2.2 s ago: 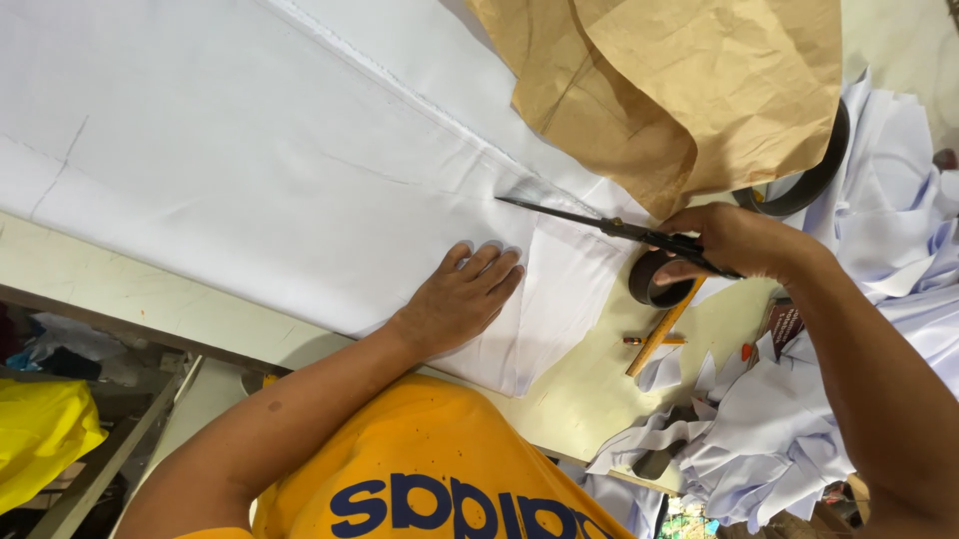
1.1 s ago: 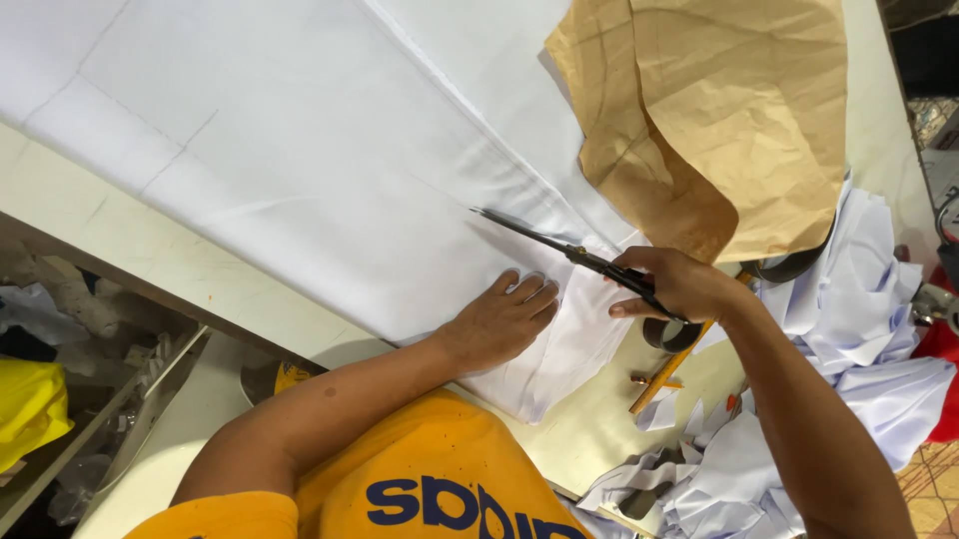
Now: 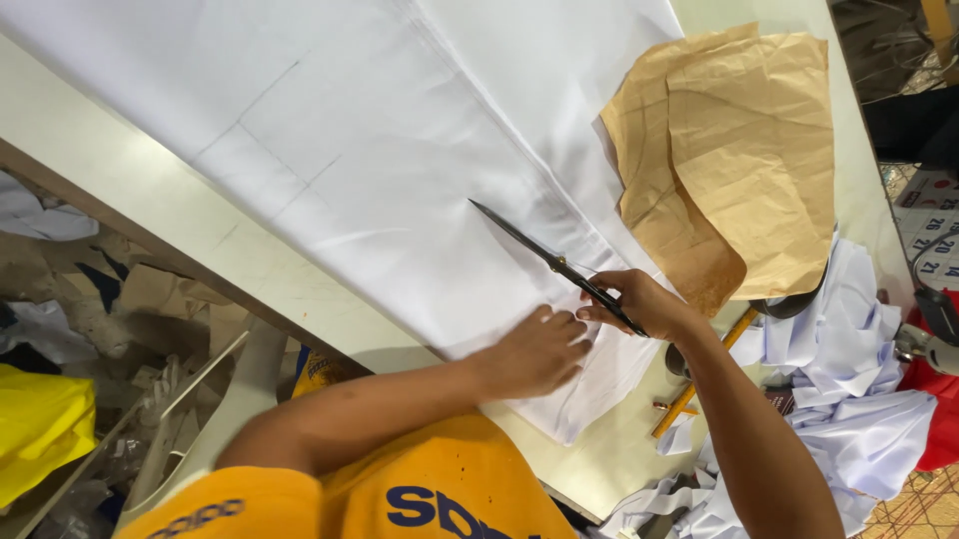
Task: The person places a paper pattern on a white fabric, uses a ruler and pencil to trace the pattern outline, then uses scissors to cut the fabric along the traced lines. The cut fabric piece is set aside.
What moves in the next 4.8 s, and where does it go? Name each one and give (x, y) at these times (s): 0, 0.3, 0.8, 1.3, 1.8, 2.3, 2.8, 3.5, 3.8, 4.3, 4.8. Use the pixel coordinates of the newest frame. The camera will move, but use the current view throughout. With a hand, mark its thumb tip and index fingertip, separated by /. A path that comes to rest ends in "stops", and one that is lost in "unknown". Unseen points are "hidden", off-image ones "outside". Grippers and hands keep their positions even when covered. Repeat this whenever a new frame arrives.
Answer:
black tailor's scissors: (559, 265) (543, 260) (525, 245) (494, 218) (466, 191) (432, 165) (429, 160) (480, 324) (248, 354) (132, 267) (125, 227)
left hand: (571, 361)/(579, 343) (477, 304)/(475, 298) (471, 301)/(471, 296) (469, 305)/(467, 297) (468, 306)/(465, 302) (465, 309)/(463, 302) (468, 310)/(463, 306) (192, 115)/(220, 70) (173, 113)/(221, 67) (156, 113)/(217, 70) (164, 120)/(230, 70)
right hand: (588, 318)/(588, 303) (558, 316)/(568, 299) (544, 302)/(551, 283) (512, 279)/(520, 268) (484, 254)/(493, 242) (444, 228)/(462, 212) (448, 225)/(462, 214) (481, 392)/(471, 377) (217, 429)/(231, 418) (29, 308)/(68, 310) outside/(87, 248)

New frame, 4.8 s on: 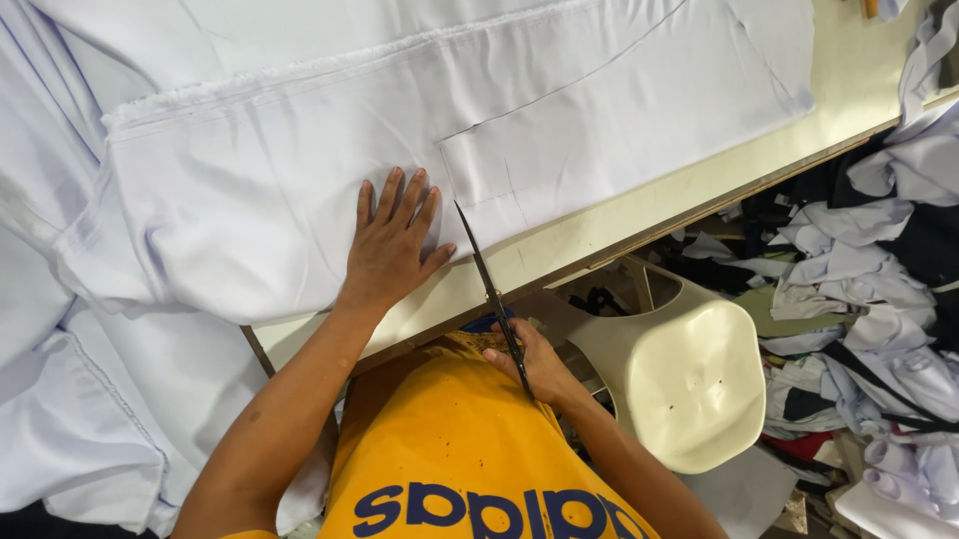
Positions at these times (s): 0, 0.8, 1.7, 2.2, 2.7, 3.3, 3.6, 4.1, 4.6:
black tailor's scissors: (496, 304) (482, 269) (479, 247) (624, 243) (704, 149) (802, 164) (852, 92) (837, 34) (849, 18)
cut white fabric piece: (629, 127) (629, 127) (629, 127) (669, 123) (676, 120) (666, 128) (688, 111) (666, 109) (631, 138)
left hand: (454, 245)/(435, 192) (451, 250)/(433, 190) (450, 252)/(432, 192) (540, 264)/(540, 221) (593, 179)/(587, 158) (585, 184)/(578, 165) (593, 155)/(586, 150) (720, 82)/(699, 49) (685, 61)/(686, 42)
right hand: (484, 353)/(495, 330) (472, 315)/(483, 314) (483, 294)/(488, 308) (630, 298)/(623, 288) (732, 192)/(726, 192) (807, 197)/(805, 198) (870, 128)/(874, 117) (864, 71)/(880, 33) (897, 46)/(897, 13)

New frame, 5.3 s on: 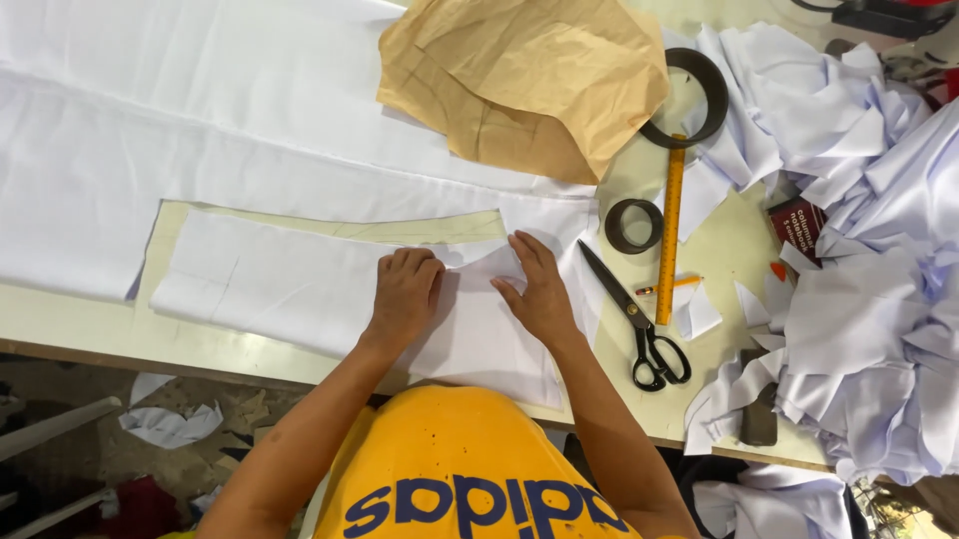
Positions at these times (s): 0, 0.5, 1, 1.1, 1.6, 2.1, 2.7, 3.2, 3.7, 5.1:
cut white fabric piece: (360, 299) (349, 300) (365, 322) (363, 323) (379, 327) (373, 316) (335, 302) (282, 310) (288, 304) (237, 317)
left hand: (438, 270)/(439, 272) (435, 286)/(438, 286) (319, 318)/(326, 308) (300, 314)/(306, 303) (264, 295)/(251, 269) (264, 275)/(254, 259) (236, 334)/(241, 323) (217, 376)/(232, 371) (197, 334)/(208, 322) (172, 304)/(182, 247)
right hand: (498, 279)/(511, 239) (458, 296)/(453, 269) (460, 360)/(457, 354) (460, 360)/(457, 354) (487, 309)/(497, 297) (490, 301)/(492, 302) (470, 337)/(470, 325) (237, 238)/(233, 222) (234, 247)/(231, 235) (192, 275)/(192, 244)

